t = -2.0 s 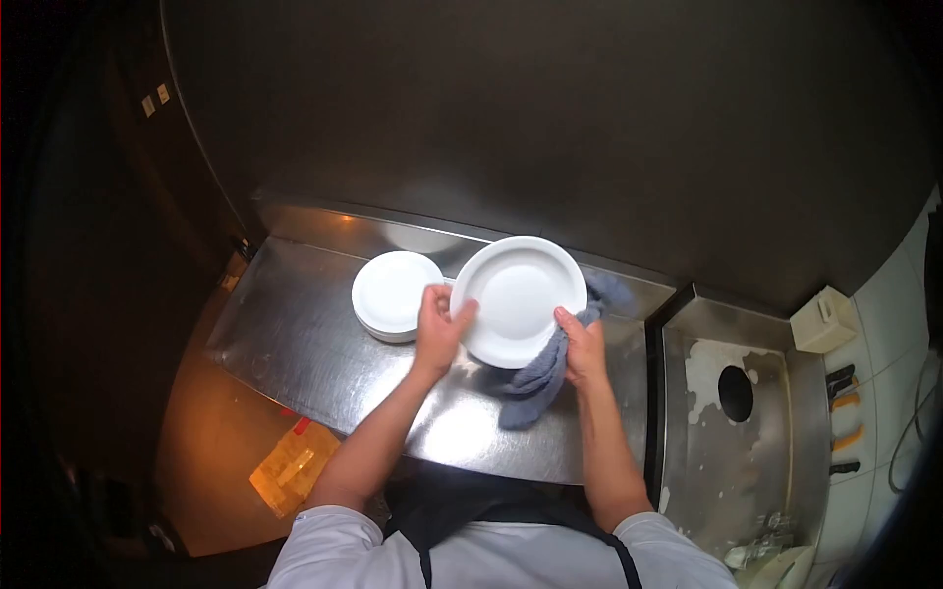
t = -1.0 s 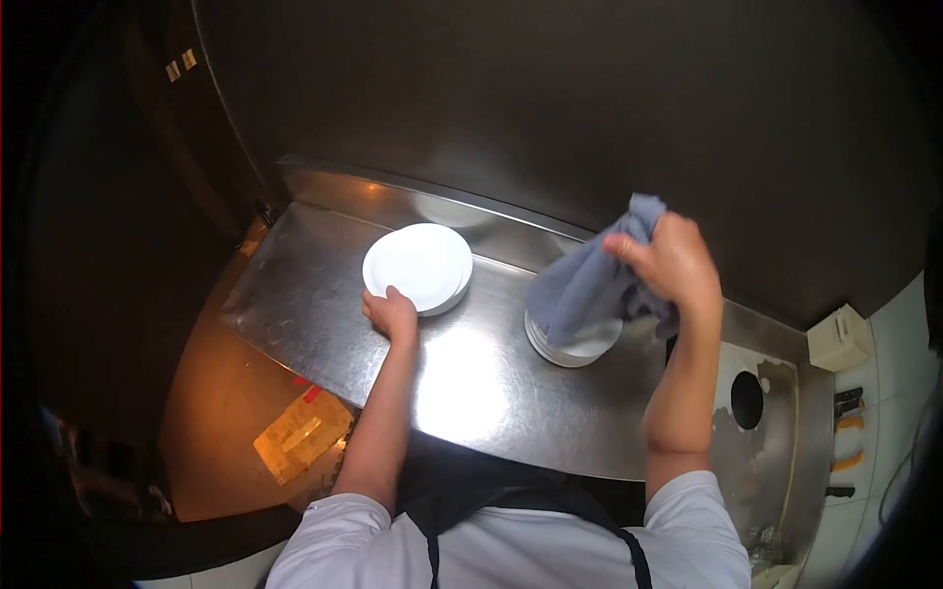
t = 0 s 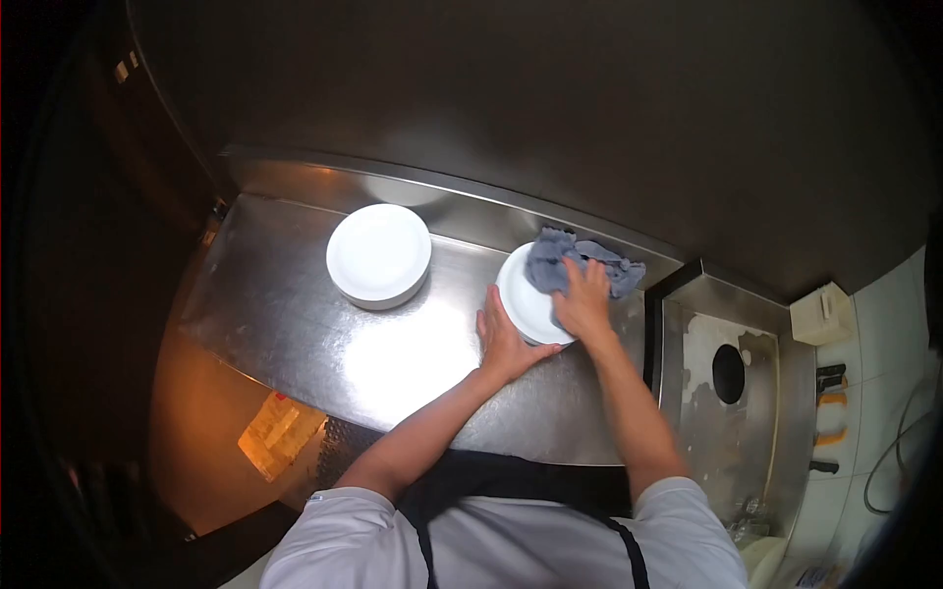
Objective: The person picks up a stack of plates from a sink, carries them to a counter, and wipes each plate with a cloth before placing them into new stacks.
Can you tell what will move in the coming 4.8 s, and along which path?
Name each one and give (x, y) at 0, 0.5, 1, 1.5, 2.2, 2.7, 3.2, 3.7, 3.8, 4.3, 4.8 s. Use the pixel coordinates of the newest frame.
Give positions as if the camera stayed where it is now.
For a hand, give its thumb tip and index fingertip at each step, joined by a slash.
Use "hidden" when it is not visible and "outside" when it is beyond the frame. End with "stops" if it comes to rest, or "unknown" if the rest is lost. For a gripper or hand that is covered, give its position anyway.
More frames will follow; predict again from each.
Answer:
blue-gray cloth: (575, 262) (591, 284) (616, 271) (628, 305) (617, 257) (430, 359) (489, 329) (537, 259) (505, 279) (502, 298) (595, 284)
white plate: (542, 294) (542, 294) (579, 293) (563, 267) (518, 270) (373, 266) (369, 259) (378, 251) stops
left hand: (556, 349)/(493, 288) (539, 320)/(506, 276) (561, 264)/(540, 244) (526, 244)/(519, 247) (456, 247)/(464, 237) (342, 288)/(336, 284) (348, 288)/(324, 288) (535, 346)/(485, 300) (549, 353)/(501, 301) (545, 350)/(508, 299) (533, 271)/(510, 254)
right hand: (553, 297)/(560, 266) (577, 316)/(587, 285) (617, 290)/(632, 267) (621, 318)/(608, 286) (592, 270)/(594, 247) (431, 366)/(429, 345) (516, 319)/(506, 301) (526, 289)/(548, 258) (515, 313)/(522, 277) (522, 324)/(516, 291) (579, 296)/(609, 277)

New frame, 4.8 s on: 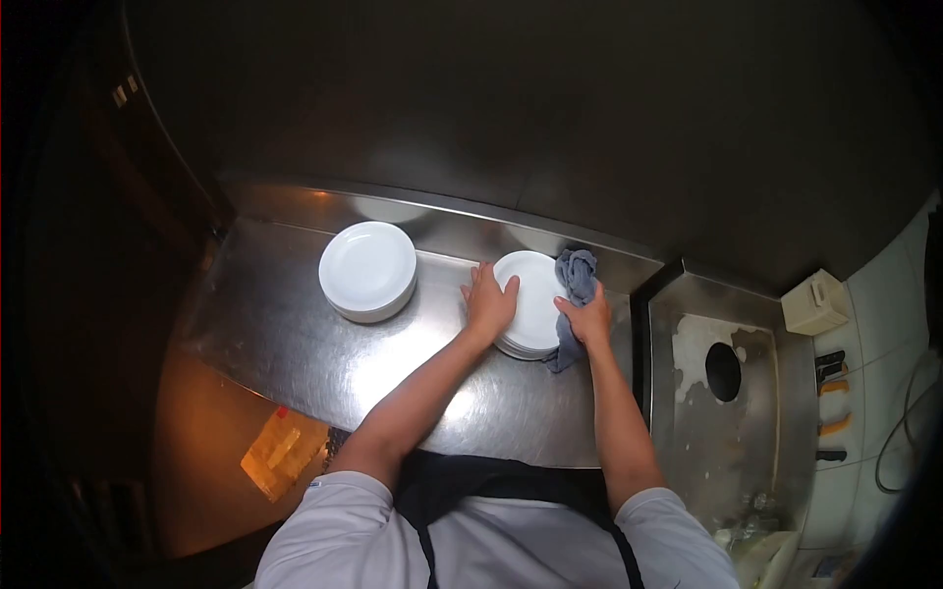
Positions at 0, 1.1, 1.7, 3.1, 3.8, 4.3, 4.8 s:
blue-gray cloth: (576, 289) (609, 223) (531, 233) (453, 360) (560, 262) (546, 295) (540, 310)
white plate: (532, 300) (557, 305) (562, 330) (347, 286) (367, 264) stops
left hand: (514, 279)/(492, 265) (529, 264)/(525, 257) (522, 291)/(513, 286) (335, 309)/(316, 307) (515, 351)/(469, 308) (538, 353)/(481, 299) (535, 350)/(481, 299)
right hand: (560, 301)/(590, 282) (626, 232)/(597, 220) (580, 313)/(543, 291) (482, 342)/(472, 324) (544, 275)/(566, 259) (539, 328)/(543, 304) (535, 341)/(542, 314)

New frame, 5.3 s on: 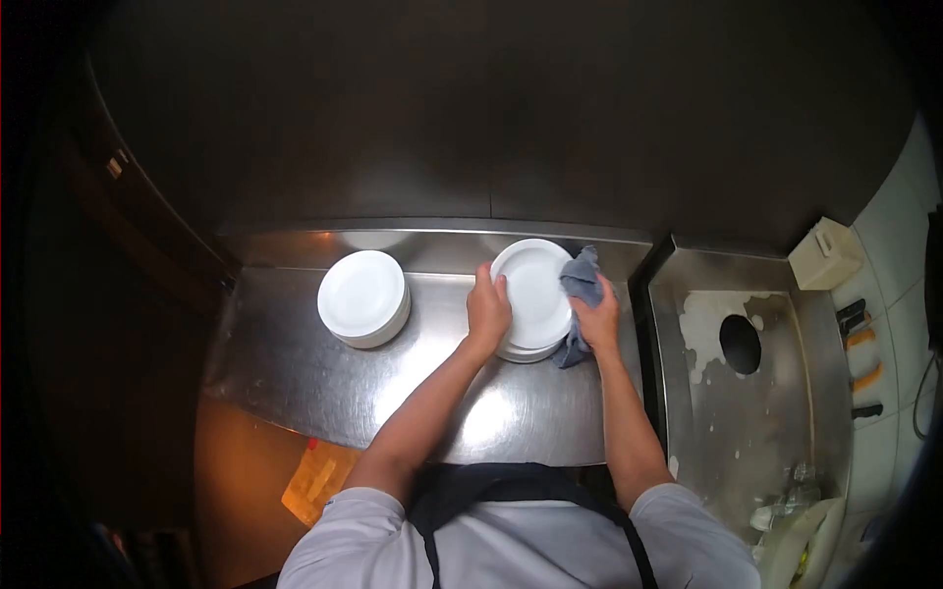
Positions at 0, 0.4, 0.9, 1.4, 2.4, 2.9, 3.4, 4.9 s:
blue-gray cloth: (581, 289) (537, 362) (506, 376) (552, 270) (451, 380) (519, 271) (531, 273) (585, 280)
white plate: (532, 294) (560, 273) (502, 278) (462, 294) (349, 301) (345, 291) stops
left hand: (502, 278)/(489, 268) (511, 263)/(507, 259) (461, 276)/(455, 275) (418, 284)/(422, 275) (339, 327)/(326, 331) (524, 364)/(466, 320) (536, 359)/(465, 308) (509, 275)/(491, 270)
right hand: (572, 297)/(595, 271) (601, 300)/(586, 275) (558, 306)/(544, 284) (525, 281)/(531, 265) (445, 383)/(449, 362) (506, 303)/(523, 269) (528, 305)/(528, 281) (574, 290)/(588, 266)

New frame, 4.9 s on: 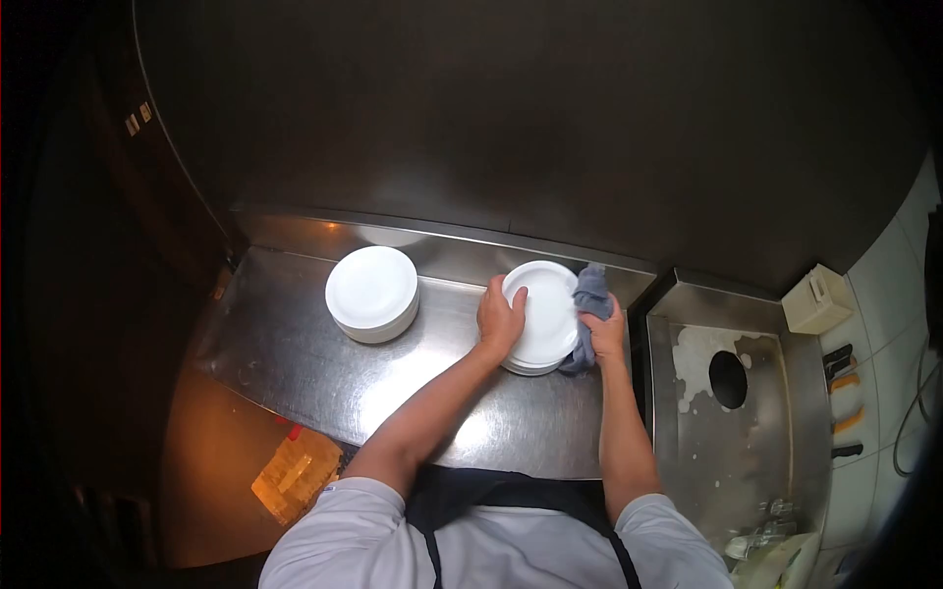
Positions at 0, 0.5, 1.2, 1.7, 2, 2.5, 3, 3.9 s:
blue-gray cloth: (591, 302) (592, 311) (584, 285) (451, 366) (445, 378) (454, 368) (513, 293) (553, 307)
white plate: (539, 312) (523, 299) (503, 289) (441, 276) (350, 299) (367, 289) stops
left hand: (521, 288)/(504, 282) (497, 279)/(487, 285) (457, 288)/(454, 282) (394, 284)/(395, 278) (329, 315)/(322, 312) (343, 312)/(330, 318) (533, 372)/(480, 325) (540, 373)/(476, 317)
right hand: (580, 310)/(594, 290) (587, 316)/(583, 294) (553, 291)/(560, 273) (451, 344)/(453, 335) (432, 382)/(431, 370) (451, 369)/(452, 354) (510, 321)/(520, 298) (554, 338)/(552, 315)

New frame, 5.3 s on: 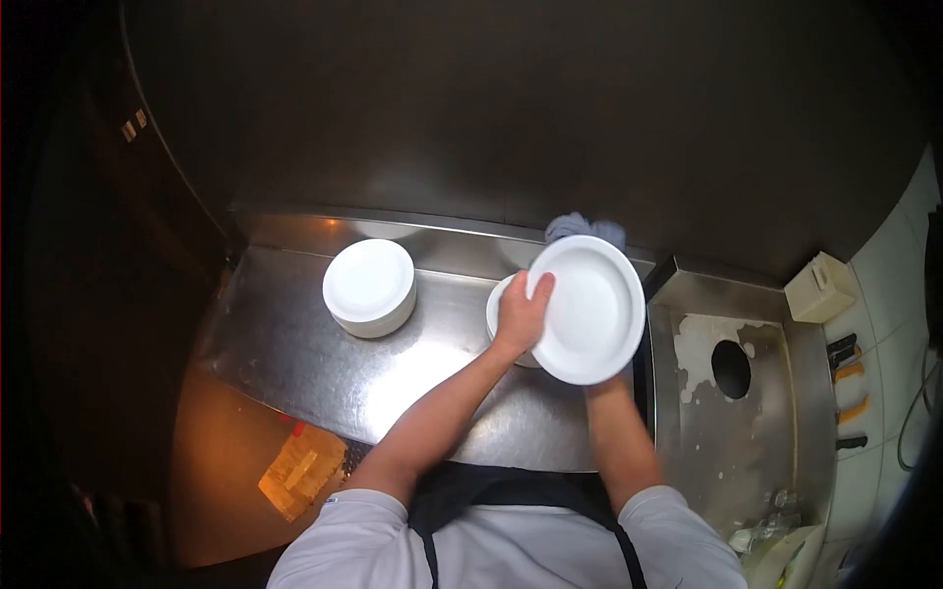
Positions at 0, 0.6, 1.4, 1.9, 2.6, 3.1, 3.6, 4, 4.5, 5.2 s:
blue-gray cloth: (585, 230) (535, 273) (467, 330) (449, 364) (550, 323) (536, 285) (549, 290) (557, 326) (526, 341) (595, 299)
white plate: (584, 309) (512, 306) (443, 262) (333, 305) (362, 273) stops
white plate: hidden hidden (530, 315) (530, 315) (530, 315) (530, 315) (530, 315) (530, 315) (530, 315) (547, 303)
left hand: (541, 275)/(536, 281) (473, 280)/(472, 287) (399, 275)/(402, 271) (324, 324)/(312, 317) (401, 305)/(369, 282) (523, 365)/(472, 312) (541, 363)/(480, 306) (539, 363)/(479, 306) (525, 353)/(492, 308) (528, 282)/(514, 272)
right hand: (607, 288)/(571, 280) (539, 308)/(515, 297) (452, 318)/(459, 312) (438, 370)/(440, 349) (544, 326)/(556, 307) (518, 309)/(535, 281) (550, 322)/(547, 294) (562, 351)/(558, 323) (527, 369)/(524, 338) (585, 312)/(607, 290)

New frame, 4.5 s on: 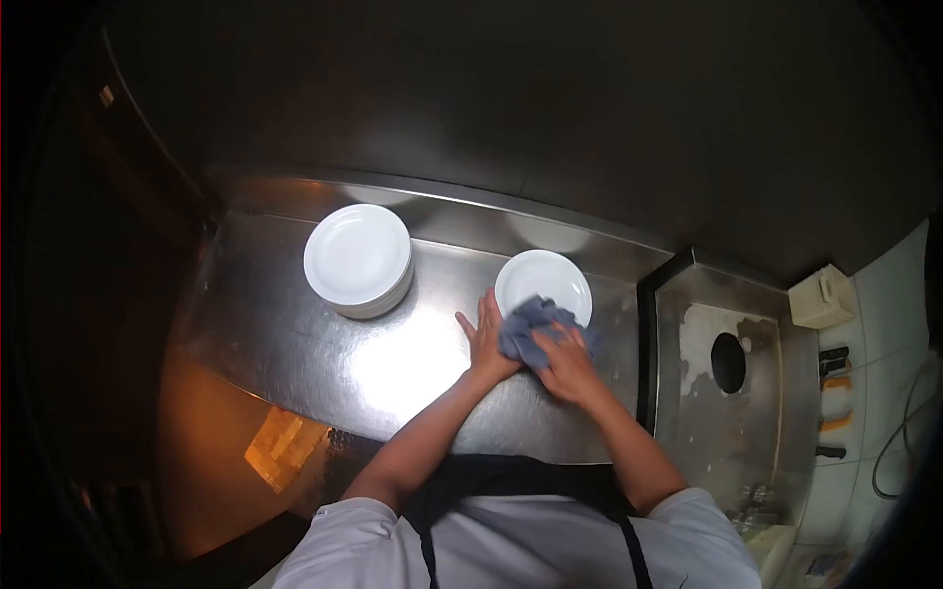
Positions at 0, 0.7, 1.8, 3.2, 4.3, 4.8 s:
blue-gray cloth: (536, 330) (610, 287) (585, 307) (442, 379) (490, 293) (543, 269)
white plate: (542, 296) (562, 289) (516, 262) (340, 275) (358, 252) (358, 252)
left hand: (532, 340)/(501, 291) (546, 268)/(529, 255) (468, 259)/(459, 255) (318, 299)/(307, 293) (537, 345)/(507, 300) (549, 356)/(488, 295)
right hand: (536, 360)/(535, 326) (600, 300)/(624, 278) (574, 292)/(580, 270) (436, 374)/(431, 357) (508, 325)/(503, 295) (543, 301)/(543, 275)

